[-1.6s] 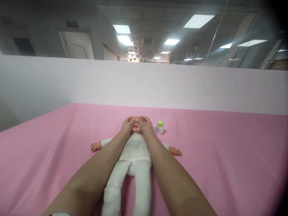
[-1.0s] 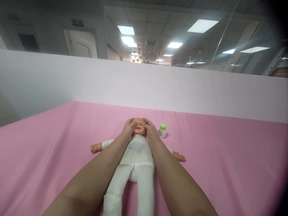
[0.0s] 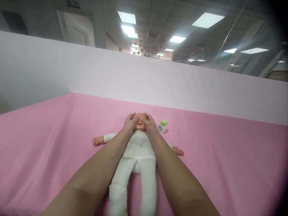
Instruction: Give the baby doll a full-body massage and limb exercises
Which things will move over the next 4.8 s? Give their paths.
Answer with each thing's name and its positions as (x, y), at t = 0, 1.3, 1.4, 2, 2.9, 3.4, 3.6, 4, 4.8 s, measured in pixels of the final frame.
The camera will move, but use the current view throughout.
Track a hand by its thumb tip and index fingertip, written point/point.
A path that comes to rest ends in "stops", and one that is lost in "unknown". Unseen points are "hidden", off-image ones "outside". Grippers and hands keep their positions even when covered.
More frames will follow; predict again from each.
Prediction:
left hand: (140, 117)/(136, 113) (138, 115)/(137, 113) (137, 115)/(136, 113) (138, 115)/(136, 113) (139, 124)/(136, 116) (137, 120)/(136, 116) (137, 120)/(136, 116) (140, 124)/(136, 116) (141, 123)/(137, 116)
right hand: (141, 118)/(144, 113) (145, 117)/(145, 113) (144, 117)/(145, 113) (145, 116)/(144, 114) (140, 125)/(146, 118) (146, 121)/(147, 117) (148, 120)/(146, 118) (141, 125)/(146, 121) (144, 123)/(147, 120)

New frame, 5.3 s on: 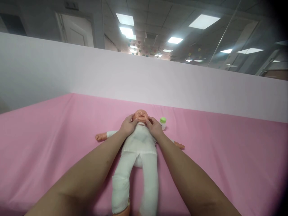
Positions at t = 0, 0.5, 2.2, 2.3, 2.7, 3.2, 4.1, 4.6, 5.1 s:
left hand: (137, 118)/(136, 114) (141, 121)/(136, 114) (138, 118)/(137, 114) (138, 118)/(137, 114) (141, 122)/(135, 114) (137, 118)/(136, 114) (135, 116)/(135, 113) (163, 109)/(164, 116) (157, 108)/(160, 113)
right hand: (146, 119)/(146, 117) (142, 122)/(147, 119) (147, 119)/(147, 118) (148, 118)/(147, 119) (142, 122)/(147, 120) (147, 118)/(147, 119) (150, 122)/(148, 120) (160, 127)/(160, 116) (159, 128)/(160, 117)

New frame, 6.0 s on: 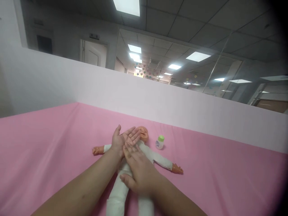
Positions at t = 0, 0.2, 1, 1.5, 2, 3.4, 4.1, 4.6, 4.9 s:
left hand: (122, 125)/(135, 127) (127, 127)/(142, 130) (126, 127)/(142, 130) (125, 126)/(142, 130) (127, 126)/(146, 130) (125, 126)/(142, 130) (132, 129)/(148, 135) (121, 124)/(138, 126) (131, 130)/(147, 134)
right hand: (124, 175)/(123, 147) (120, 176)/(125, 144) (120, 179)/(123, 149) (128, 165)/(132, 141) (120, 182)/(125, 147) (128, 165)/(133, 141) (125, 169)/(132, 142) (120, 183)/(124, 150) (123, 174)/(130, 143)

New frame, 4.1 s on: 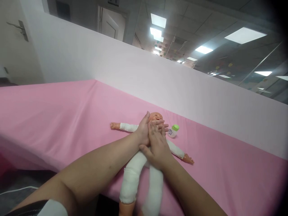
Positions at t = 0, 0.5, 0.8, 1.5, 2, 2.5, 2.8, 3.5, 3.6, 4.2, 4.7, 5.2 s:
baby doll in white outfit: (148, 147) (148, 147) (148, 147) (153, 143) (152, 141) (155, 142) (153, 143) (153, 141) (153, 141) (153, 142) (152, 142) (154, 141)
left hand: (148, 111)/(165, 121) (139, 105)/(155, 110) (148, 112)/(163, 119) (149, 130)/(150, 129) (148, 132)/(149, 128) (156, 169)/(170, 152) (151, 142)/(156, 129) (146, 134)/(145, 126) (146, 134)/(145, 126) (151, 141)/(152, 131) (152, 140)/(155, 130) (149, 134)/(148, 125)
right hand: (139, 146)/(149, 123) (135, 156)/(141, 129) (137, 149)/(147, 124) (156, 159)/(148, 145) (157, 145)/(156, 130) (162, 139)/(159, 128) (161, 140)/(159, 128) (151, 162)/(147, 141) (153, 152)/(151, 135) (163, 139)/(160, 132) (161, 143)/(159, 133) (148, 172)/(140, 152)

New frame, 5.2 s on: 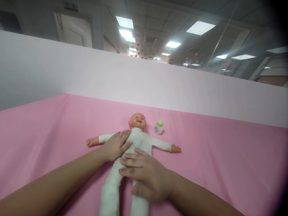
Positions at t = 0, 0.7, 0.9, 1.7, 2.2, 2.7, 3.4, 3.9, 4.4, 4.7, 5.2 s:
left hand: (132, 141)/(132, 131) (135, 159)/(140, 140) (137, 186)/(150, 157) (129, 142)/(132, 132) (131, 143)/(133, 132) (107, 138)/(111, 129) (104, 130)/(103, 122) (104, 128)/(103, 124) (104, 125)/(101, 127) (103, 127)/(103, 126) (104, 128)/(104, 126)
right hand: (132, 191)/(121, 169) (147, 141)/(144, 132) (147, 142)/(143, 132) (140, 176)/(130, 155) (140, 151)/(139, 135) (157, 144)/(160, 135) (173, 141)/(173, 138) (175, 137)/(173, 133) (174, 138)/(174, 136) (175, 135)/(174, 136) (173, 138)/(175, 138)

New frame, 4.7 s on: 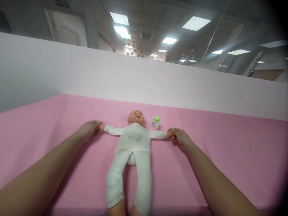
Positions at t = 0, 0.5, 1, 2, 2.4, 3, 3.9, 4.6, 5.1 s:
left hand: (103, 124)/(102, 123) (104, 125)/(103, 124) (104, 126)/(104, 124) (105, 127)/(104, 124) (104, 124)/(104, 125) (104, 124)/(103, 125) (104, 124)/(104, 125) (105, 124)/(104, 125) (111, 129)/(111, 125)
right hand: (170, 130)/(170, 130) (168, 132)/(170, 132) (168, 132)/(167, 130) (168, 135)/(169, 132) (170, 131)/(169, 134) (168, 134)/(170, 136) (170, 131)/(170, 135) (168, 133)/(170, 136) (163, 132)/(163, 128)

